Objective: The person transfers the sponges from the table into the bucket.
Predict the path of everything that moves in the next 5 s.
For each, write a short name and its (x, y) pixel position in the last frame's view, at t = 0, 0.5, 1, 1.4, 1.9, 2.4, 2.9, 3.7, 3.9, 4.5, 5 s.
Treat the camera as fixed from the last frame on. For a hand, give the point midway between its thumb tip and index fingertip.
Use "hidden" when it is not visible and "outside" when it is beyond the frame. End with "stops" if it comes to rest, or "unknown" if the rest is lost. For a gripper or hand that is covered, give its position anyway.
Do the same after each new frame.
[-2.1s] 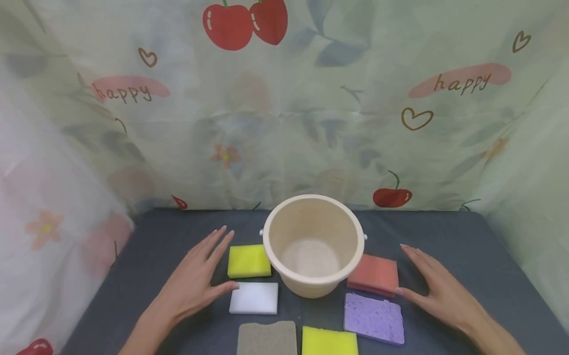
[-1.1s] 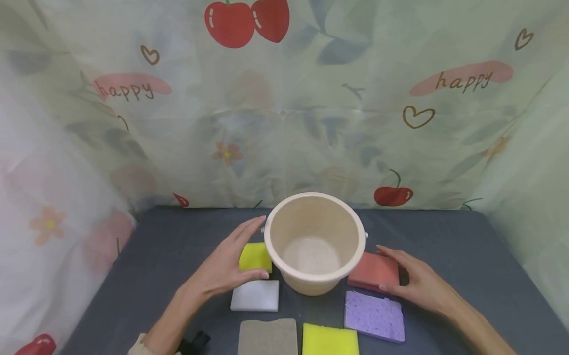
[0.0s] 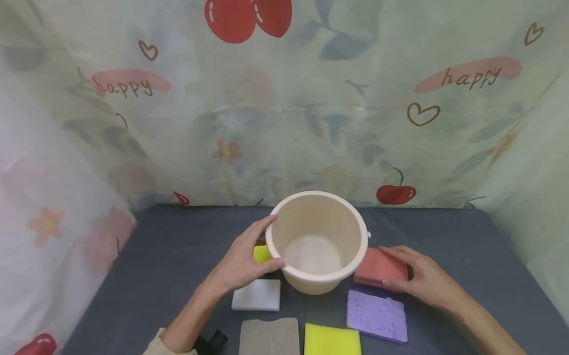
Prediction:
pink sponge: (380, 268) (390, 263) (396, 254) (406, 247) (415, 235) (402, 223) (378, 215) (344, 212) (336, 213) (318, 219) (308, 227)
right hand: (375, 261) (385, 256) (391, 248) (401, 241) (411, 232) (398, 219) (374, 212) (342, 209) (335, 210) (317, 216) (310, 222)

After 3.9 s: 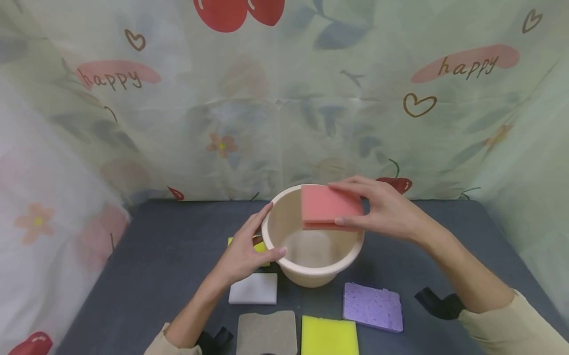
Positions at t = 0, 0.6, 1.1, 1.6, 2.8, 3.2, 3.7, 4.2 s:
pink sponge: (332, 207) (313, 214) (304, 222) (304, 229) (313, 250) stops
right hand: (330, 204) (312, 210) (306, 216) (307, 221) (317, 222) (331, 225) (351, 239) (367, 250)

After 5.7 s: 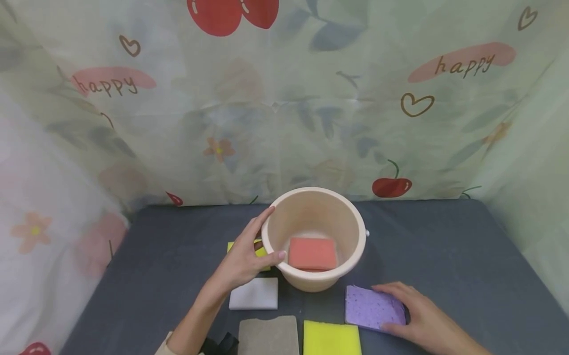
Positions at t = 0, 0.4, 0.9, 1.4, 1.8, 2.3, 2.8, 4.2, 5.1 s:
purple sponge: (375, 310) (375, 309) (377, 303) (388, 294) (403, 283) (394, 258) (367, 242) (320, 226) (307, 236)
right hand: (370, 301) (368, 305) (370, 299) (380, 289) (395, 279) (388, 256) (362, 241) (318, 225) (307, 236)

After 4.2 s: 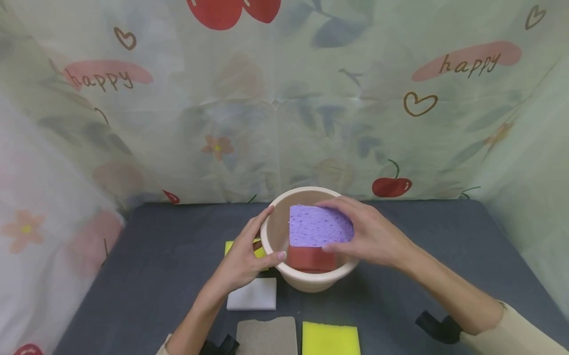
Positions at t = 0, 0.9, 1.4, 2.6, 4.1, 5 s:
purple sponge: (321, 227) (307, 236) (306, 246) (310, 256) stops
right hand: (319, 225) (307, 236) (307, 244) (311, 242) (345, 290) (338, 320)

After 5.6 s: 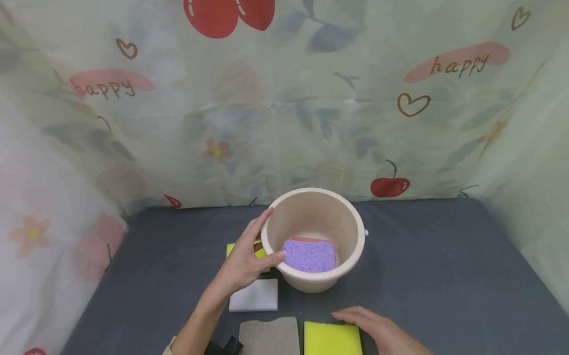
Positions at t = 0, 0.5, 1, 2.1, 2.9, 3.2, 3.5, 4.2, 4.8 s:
yellow sponge with green scouring pad: (333, 340) (332, 343) (331, 344) (334, 336) (336, 309) (335, 282) (331, 261) (323, 233) (315, 225)
right hand: (336, 331) (327, 336) (323, 337) (328, 330) (331, 302) (331, 278) (328, 257) (321, 230) (313, 222)

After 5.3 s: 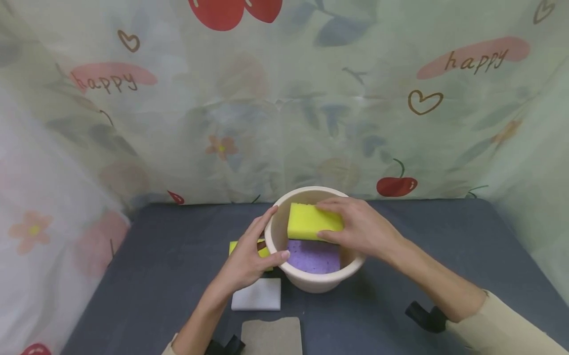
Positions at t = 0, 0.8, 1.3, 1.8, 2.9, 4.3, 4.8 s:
left hand: (283, 227) (283, 227) (283, 227) (283, 227) (263, 257) (272, 330) (276, 332)
right hand: (316, 220) (313, 223) (315, 221) (319, 221) (348, 217) (354, 220) (354, 220)

